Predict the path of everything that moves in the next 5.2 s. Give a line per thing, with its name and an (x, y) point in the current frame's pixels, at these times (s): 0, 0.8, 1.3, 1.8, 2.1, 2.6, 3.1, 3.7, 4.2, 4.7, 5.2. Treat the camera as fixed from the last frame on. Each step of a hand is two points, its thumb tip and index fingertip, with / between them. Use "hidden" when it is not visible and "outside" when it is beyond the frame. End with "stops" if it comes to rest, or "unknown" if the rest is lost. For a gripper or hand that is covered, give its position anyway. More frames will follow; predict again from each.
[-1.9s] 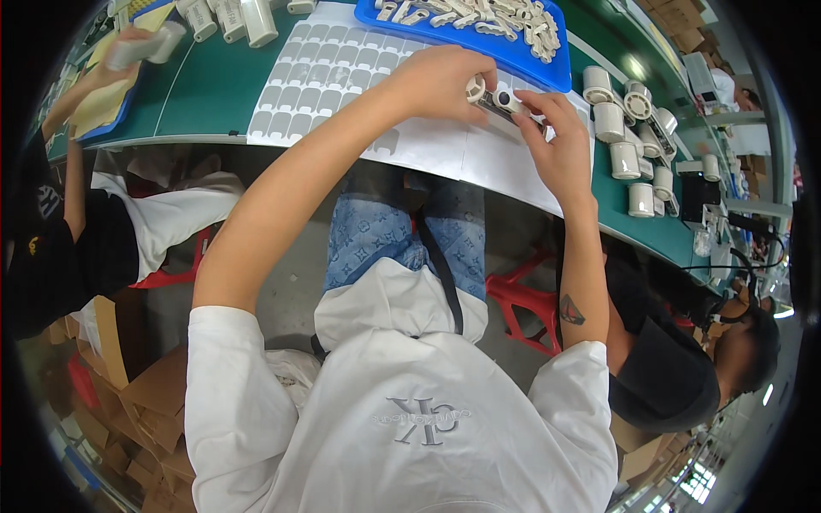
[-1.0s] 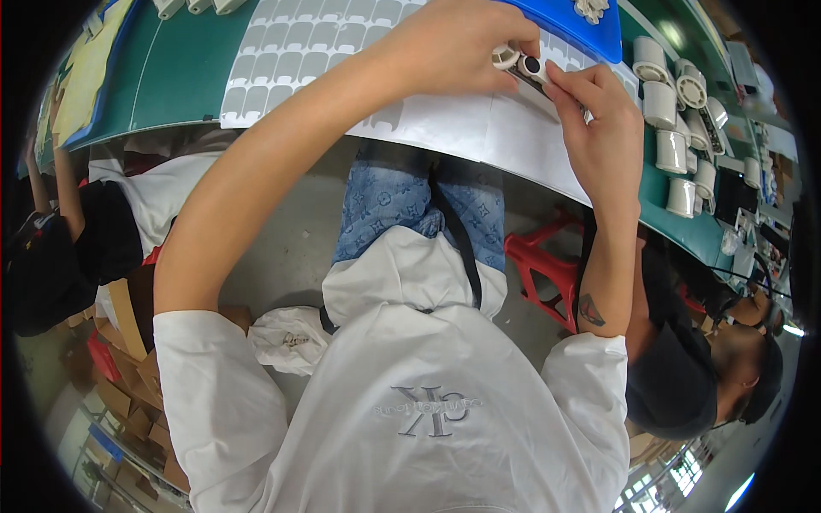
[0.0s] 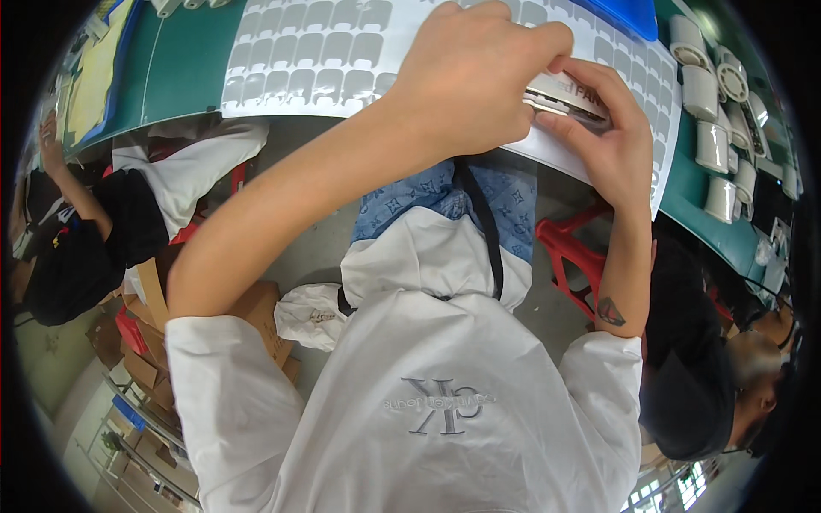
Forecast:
white handheld fan: (545, 92) (522, 131) (488, 120) (300, 68) (399, 41) (377, 43) (380, 40) (466, 70) (461, 71) (532, 83) (539, 84)
small white cover plate with round hole: hidden (575, 158) (455, 129) hidden hidden hidden hidden hidden hidden hidden hidden
gray sticker: hidden hidden hidden (652, 174) (652, 174) (652, 174) (686, 204) hidden hidden hidden hidden
left hand: (525, 89)/(548, 61) (498, 234)/(563, 54) (467, 182)/(498, 70) (372, 39)/outside (455, 42)/outside (432, 36)/outside (428, 15)/outside (519, 80)/(535, 37) (541, 87)/(548, 23) (572, 109)/(577, 56) (571, 105)/(583, 55)
right hand: (546, 116)/(555, 63) (595, 203)/(629, 108) (590, 155)/(619, 49) (640, 182)/(644, 160) (638, 187)/(643, 170) (637, 187)/(640, 169) (671, 216)/(678, 213) (634, 65)/outside (607, 60)/outside (598, 83)/(632, 9) (598, 87)/(630, 9)

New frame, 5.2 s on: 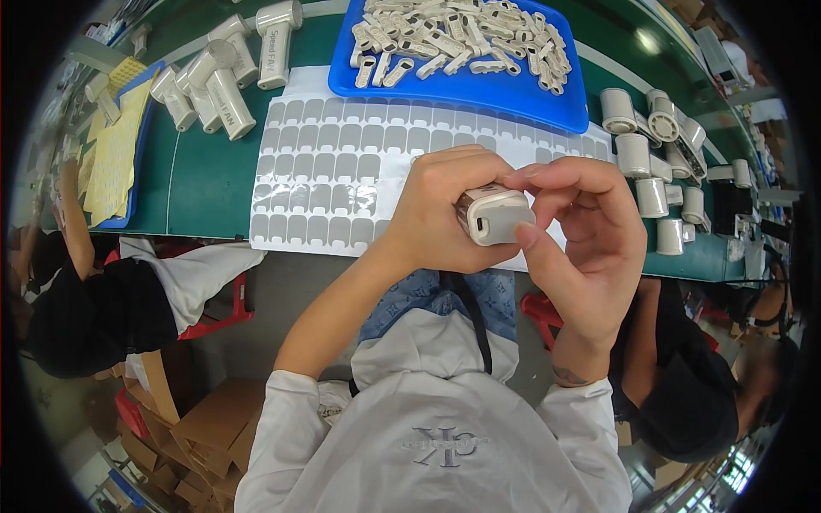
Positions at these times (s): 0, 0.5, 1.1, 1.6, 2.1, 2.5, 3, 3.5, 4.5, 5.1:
white handheld fan: (491, 213) (490, 213) (464, 219) outside outside outside outside stops
white handheld fan: (676, 141) (676, 141) (676, 141) (676, 141) (676, 141) (676, 141) (671, 132) (550, 172) (467, 170) (486, 160)
small white cover plate with round hole: (489, 67) (489, 67) (489, 67) (489, 67) (489, 67) (489, 67) (489, 67) (489, 67) (545, 192) (514, 155)
gray sticker: (505, 223) (506, 222) (510, 224) outside hidden hidden hidden hidden hidden hidden
left hand: (513, 231)/(517, 194) (518, 231)/(513, 194) (492, 245)/(493, 204) outside outside outside (228, 128)/(236, 127) (458, 220)/(459, 142) (455, 192)/(461, 125) (463, 178)/(480, 143)
right hand: (520, 233)/(538, 175) (520, 232)/(537, 174) (519, 216)/(508, 177) (583, 226)/(578, 214) (570, 223)/(570, 213) (591, 225)/(593, 218) (668, 158)/(680, 132) (572, 203)/(562, 160) (559, 203)/(521, 177) (524, 172)/(517, 149)

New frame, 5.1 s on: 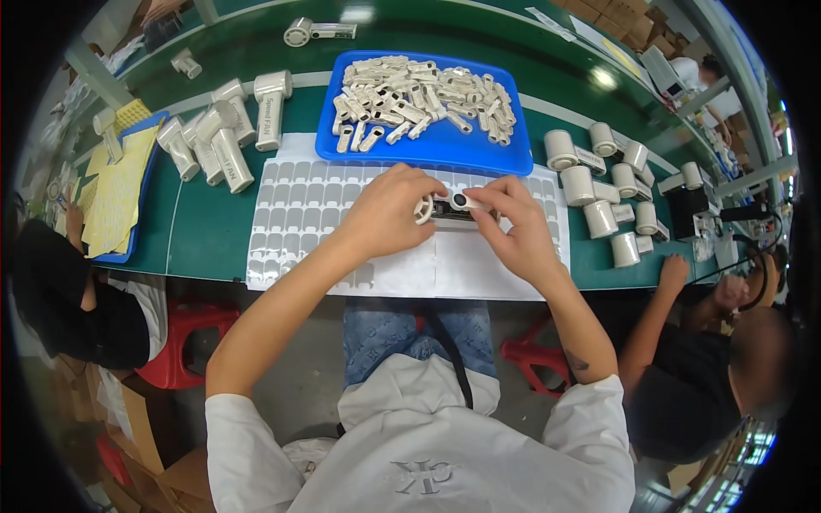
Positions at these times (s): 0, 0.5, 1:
white handheld fan: (445, 209) (445, 217) (405, 212)
small white cover plate with round hole: (467, 201) (454, 213) hidden
left hand: (428, 227)/(440, 196) (434, 229)/(441, 202) (409, 227)/(422, 201)
right hand: (477, 215)/(469, 196) (468, 221)/(459, 206) (433, 223)/(434, 218)

